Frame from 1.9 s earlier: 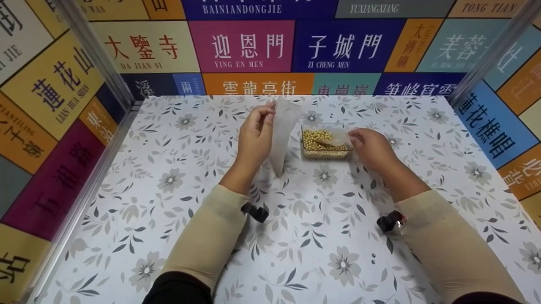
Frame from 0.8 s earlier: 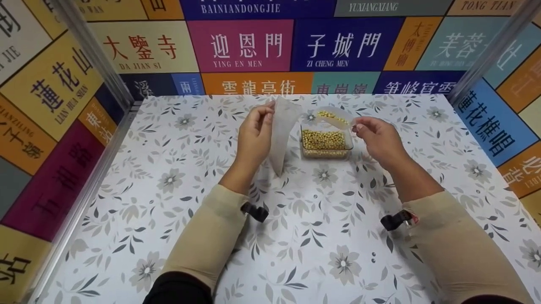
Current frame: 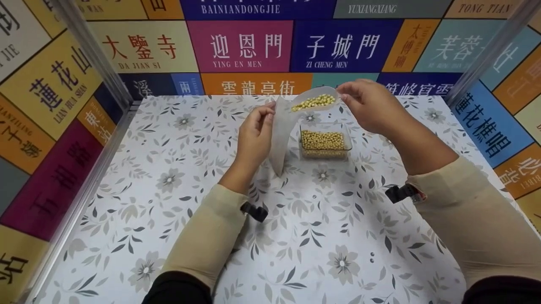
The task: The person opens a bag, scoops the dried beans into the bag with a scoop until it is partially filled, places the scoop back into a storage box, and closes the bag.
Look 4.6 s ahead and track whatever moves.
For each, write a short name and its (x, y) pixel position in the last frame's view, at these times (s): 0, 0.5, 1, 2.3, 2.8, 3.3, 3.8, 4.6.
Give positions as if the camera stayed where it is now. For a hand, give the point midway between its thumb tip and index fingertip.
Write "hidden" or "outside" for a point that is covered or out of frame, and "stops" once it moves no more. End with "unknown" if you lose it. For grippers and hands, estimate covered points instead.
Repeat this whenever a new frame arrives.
translucent plastic scoop: (315, 100) (309, 104) (318, 105) (343, 134) (338, 140) stops
right hand: (342, 91) (337, 91) (344, 95) (364, 123) (356, 130) (352, 136) (345, 138) (352, 136)

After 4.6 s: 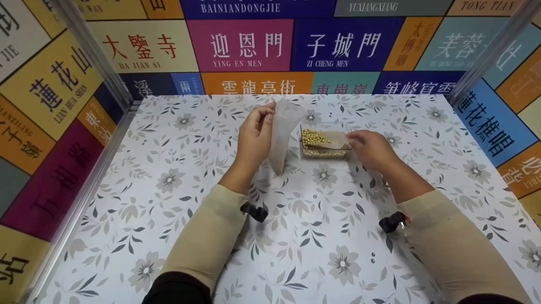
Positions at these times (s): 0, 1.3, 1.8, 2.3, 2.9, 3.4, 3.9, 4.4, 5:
translucent plastic scoop: (335, 139) (336, 119) (324, 100) (309, 99) (320, 97) (341, 106) (343, 120) (339, 128) (335, 132)
right hand: (353, 135) (364, 121) (354, 98) (335, 87) (348, 86) (366, 99) (365, 113) (360, 118) (352, 127)

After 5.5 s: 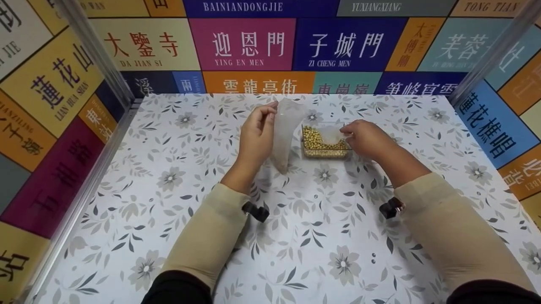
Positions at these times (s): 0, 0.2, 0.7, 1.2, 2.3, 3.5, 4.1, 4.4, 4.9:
translucent plastic scoop: (331, 134) (331, 134) (329, 135) (330, 134) (333, 120) (313, 99) (323, 96) (339, 96) (348, 122)
right hand: (349, 131) (347, 132) (345, 134) (349, 133) (361, 125) (345, 88) (354, 89) (368, 90) (371, 113)

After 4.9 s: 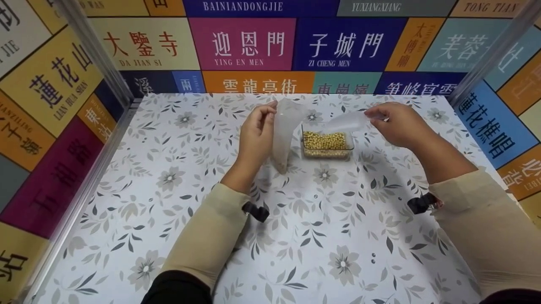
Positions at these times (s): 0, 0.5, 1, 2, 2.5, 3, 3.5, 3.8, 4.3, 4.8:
translucent plastic scoop: (347, 122) (344, 134) (337, 140) (329, 141) (329, 141) (334, 139) (337, 136) (337, 131) (336, 107) (319, 99)
right hand: (371, 113) (366, 123) (356, 131) (345, 138) (347, 136) (353, 135) (362, 134) (363, 129) (363, 104) (348, 87)

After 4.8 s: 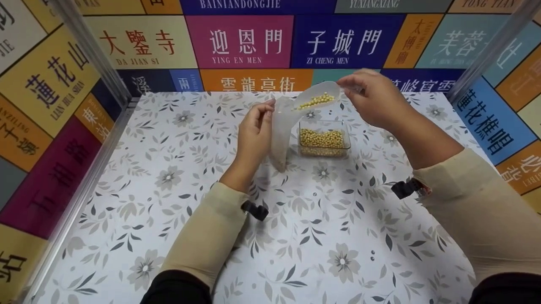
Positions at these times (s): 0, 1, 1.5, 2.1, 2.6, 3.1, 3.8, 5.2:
translucent plastic scoop: (317, 96) (339, 102) (337, 124) (333, 128) (328, 135) (325, 138) (325, 138) (333, 124)
right hand: (346, 84) (367, 94) (363, 116) (355, 120) (349, 128) (343, 134) (343, 134) (360, 122)

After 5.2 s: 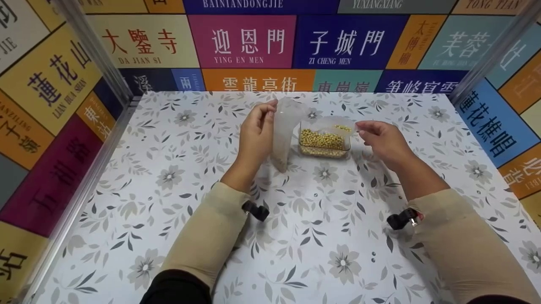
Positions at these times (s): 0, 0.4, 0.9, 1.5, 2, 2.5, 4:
translucent plastic scoop: (335, 125) (337, 107) (320, 94) (321, 93) (340, 96) (338, 119) (324, 138)
right hand: (362, 123) (363, 105) (349, 85) (349, 80) (368, 87) (363, 112) (343, 132)

